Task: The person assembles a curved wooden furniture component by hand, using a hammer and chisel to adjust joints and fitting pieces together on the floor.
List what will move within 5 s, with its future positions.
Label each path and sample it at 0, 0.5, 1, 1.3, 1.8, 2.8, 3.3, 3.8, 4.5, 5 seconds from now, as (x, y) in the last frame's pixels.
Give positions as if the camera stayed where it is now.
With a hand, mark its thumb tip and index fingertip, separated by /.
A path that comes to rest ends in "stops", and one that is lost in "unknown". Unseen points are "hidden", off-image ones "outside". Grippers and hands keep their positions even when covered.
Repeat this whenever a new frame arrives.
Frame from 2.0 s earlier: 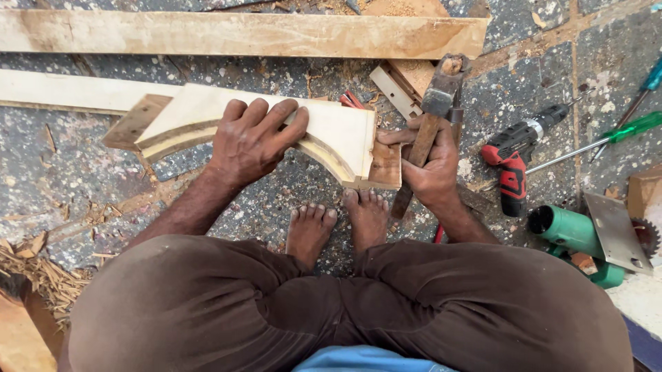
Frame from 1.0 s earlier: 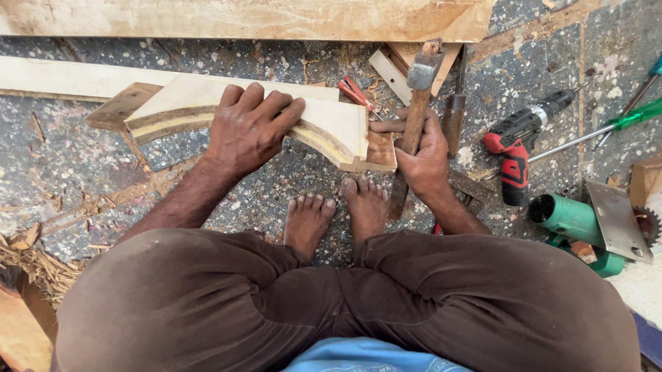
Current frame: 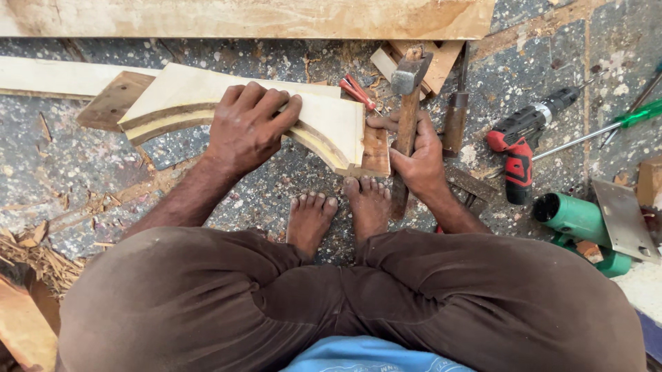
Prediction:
curved wooden furniture piece: (248, 112) (261, 132) (281, 138) (284, 151) (285, 147) (277, 155) (275, 142) (270, 145) stops
wooden-handled hammer: (407, 124) (407, 122) (416, 113) (407, 120) (407, 124) (384, 127) (421, 115) (379, 117) (427, 87) (429, 115)
left hand: (283, 116)/(295, 98) (288, 129)/(295, 121) (296, 157)/(287, 132) (299, 154)/(293, 143) (296, 144)/(291, 147) (289, 143)/(291, 139) (287, 140)/(290, 128) (298, 144)/(289, 129) (296, 141)/(287, 132) (293, 141)/(288, 132)
right hand: (385, 147)/(392, 117) (383, 137)/(394, 115) (404, 130)/(414, 102) (395, 136)/(404, 110) (393, 140)/(404, 111) (410, 158)/(412, 128) (420, 150)/(425, 123) (407, 148)/(399, 126) (431, 126)/(427, 108) (423, 143)/(417, 132)

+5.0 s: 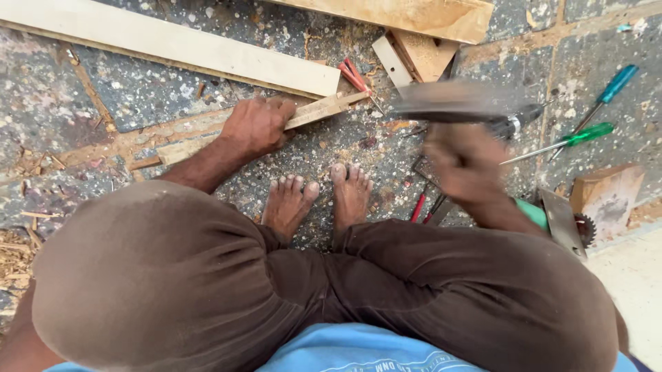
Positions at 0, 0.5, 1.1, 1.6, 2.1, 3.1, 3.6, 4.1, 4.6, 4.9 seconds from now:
curved wooden furniture piece: (259, 126) (262, 127) (297, 143) (302, 151) (296, 153) (291, 138) (275, 140) (311, 157) (195, 191) (221, 186)
wooden-handled hammer: (455, 122) (466, 106) (440, 122) (428, 127) (396, 132) (380, 133) stops
wooden-handled chisel: (451, 113) (451, 113) (451, 113) (451, 113) (451, 113) (451, 113) (451, 113) (451, 113) (426, 122) (412, 127)
left hand: (288, 128)/(284, 117) (297, 150)/(288, 121) (310, 163)/(299, 145) (305, 163)/(299, 155) (324, 181)/(306, 132) (327, 159)/(297, 122) (318, 160)/(287, 121) (294, 158)/(266, 136) (221, 176)/(205, 167) (110, 238)/(90, 241)
right hand: (430, 149)/(426, 138) (446, 135)/(478, 93) (428, 144)/(448, 101) (419, 145)/(434, 100) (382, 145)/(402, 97) (362, 159)/(363, 126) (366, 155)/(361, 135) (381, 157)/(376, 144) (409, 142)/(409, 135) (441, 139)/(443, 130)

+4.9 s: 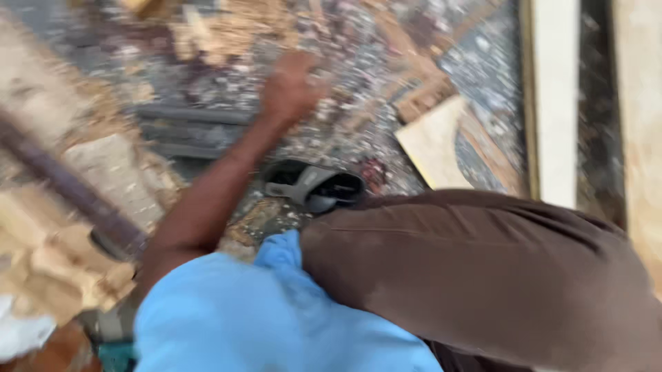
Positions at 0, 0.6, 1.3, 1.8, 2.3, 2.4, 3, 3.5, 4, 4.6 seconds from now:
curved wooden furniture piece: (434, 150) (396, 189) (436, 195) (520, 284) stops
wooden-handled hammer: (528, 240) (528, 240) (528, 240) (528, 240) (488, 297) (484, 293) (533, 356) (567, 365) outside (563, 357)
wooden-handled chisel: (549, 263) (526, 246) (546, 311) (536, 318) (570, 312) (560, 306) (548, 297) (546, 298) (547, 302) (542, 294)
left hand: (336, 87)/(324, 73) (400, 195)/(415, 171) (417, 203)/(444, 176) (506, 296)/(567, 312) (558, 327)/(567, 316) (548, 314)/(559, 304) (532, 306)/(544, 300) (532, 306)/(548, 298) (532, 309)/(541, 299) (531, 296)/(536, 283)
right hand: (561, 293)/(562, 288) (500, 267)/(510, 256) (519, 314)/(543, 317) (523, 322)/(551, 314) (477, 297)/(503, 297) (473, 292)/(500, 293) (494, 344)/(503, 349) outside outside (519, 350)/(539, 334)

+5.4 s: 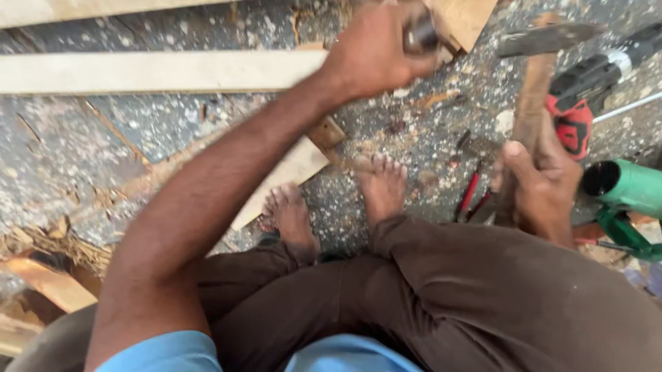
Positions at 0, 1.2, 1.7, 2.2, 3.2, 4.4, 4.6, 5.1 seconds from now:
wooden-handled hammer: (534, 98) (559, 100) (475, 112) (515, 96) (550, 97) (521, 92) (474, 104) (472, 100)
wooden-handled chisel: (418, 35) (402, 88) (402, 98) (405, 94) (385, 81) (396, 67) (394, 67) (402, 37)
left hand: (428, 60)/(422, 39) (418, 105)/(405, 91) (412, 112)/(405, 99) (415, 116)/(410, 102) (398, 103)/(383, 88) (405, 91)/(403, 74) (405, 84)/(401, 65) (407, 60)/(392, 45)
right hand: (509, 137)/(529, 97) (516, 125)/(544, 79) (478, 161)/(496, 114) (488, 146)/(500, 109) (500, 131)/(534, 91) (492, 146)/(511, 92) (477, 145)/(494, 99) (458, 143)/(476, 99)

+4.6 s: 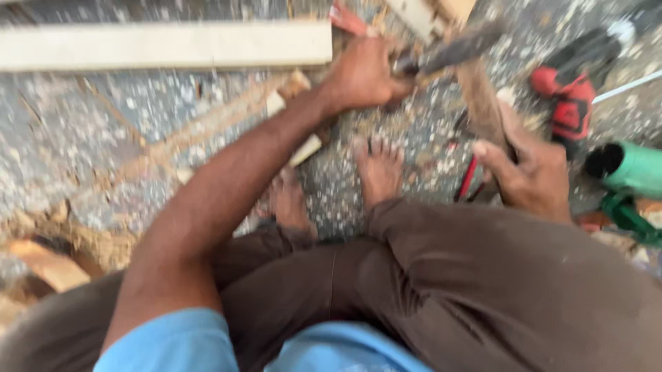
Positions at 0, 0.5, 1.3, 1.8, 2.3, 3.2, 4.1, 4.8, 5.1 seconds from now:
wooden-handled hammer: (481, 101) (474, 98) (502, 75) (480, 86) (451, 89) (478, 85) (552, 119) (466, 105) (462, 111)
wooden-handled chisel: (401, 65) (410, 36) (385, 74) (393, 46) (380, 76) (394, 81) (388, 94) stops
left hand: (413, 83)/(408, 63) (415, 58)/(400, 44) (390, 101)/(388, 79) (409, 68)/(395, 40) (391, 98)/(386, 80) (417, 97)/(410, 74) (398, 113)/(404, 74) (405, 113)/(406, 76) (404, 108)/(401, 79)
right hand: (483, 143)/(501, 97) (464, 140)/(483, 97) (479, 131)/(507, 85) (472, 126)/(493, 86) (467, 137)/(498, 91) (467, 130)/(488, 91) (559, 131)/(550, 147) (501, 139)/(513, 138) (490, 150)/(509, 128)

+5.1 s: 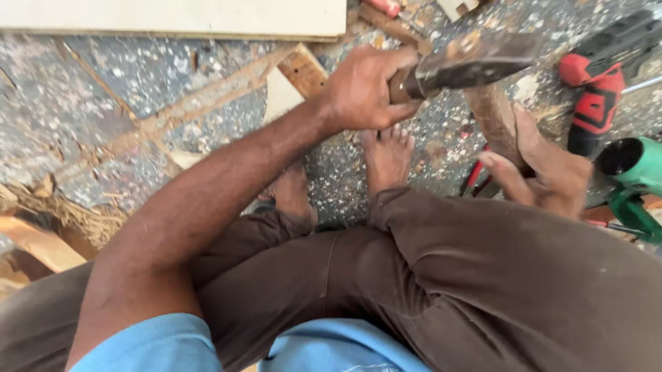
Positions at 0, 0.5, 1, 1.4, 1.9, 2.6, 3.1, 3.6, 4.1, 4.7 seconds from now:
curved wooden furniture piece: (284, 93) (284, 93) (284, 93) (284, 93) (242, 146) (210, 132) (228, 136) (230, 167) stops
wooden-handled hammer: (494, 114) (565, 95) (486, 105) (416, 129) (388, 145) (388, 145) (388, 145) (388, 145) (411, 114) (444, 98)
wooden-handled chisel: (403, 85) (409, 71) (419, 12) (187, 104) (173, 172) (159, 159) (213, 134) (201, 162) (346, 68) (382, 56)
thin wood offcut: (393, 29) (393, 29) (393, 29) (393, 29) (367, 62) (357, 72) (357, 72) (357, 72) hidden hidden
left hand: (416, 100)/(416, 69) (415, 98)/(415, 70) (420, 36)/(407, 6) (201, 124)/(175, 117) (233, 181)/(218, 153) (208, 144)/(202, 143) (229, 156)/(203, 124) (221, 176)/(201, 165) (358, 97)/(370, 58) (400, 77)/(391, 59)
right hand: (506, 152)/(528, 131) (520, 140)/(531, 109) (476, 142)/(499, 98) (427, 150)/(439, 114) (304, 105)/(306, 65) (321, 103)/(311, 87) (317, 126)/(307, 88) (331, 123)/(320, 100) (423, 121)/(443, 85) (445, 121)/(460, 96)

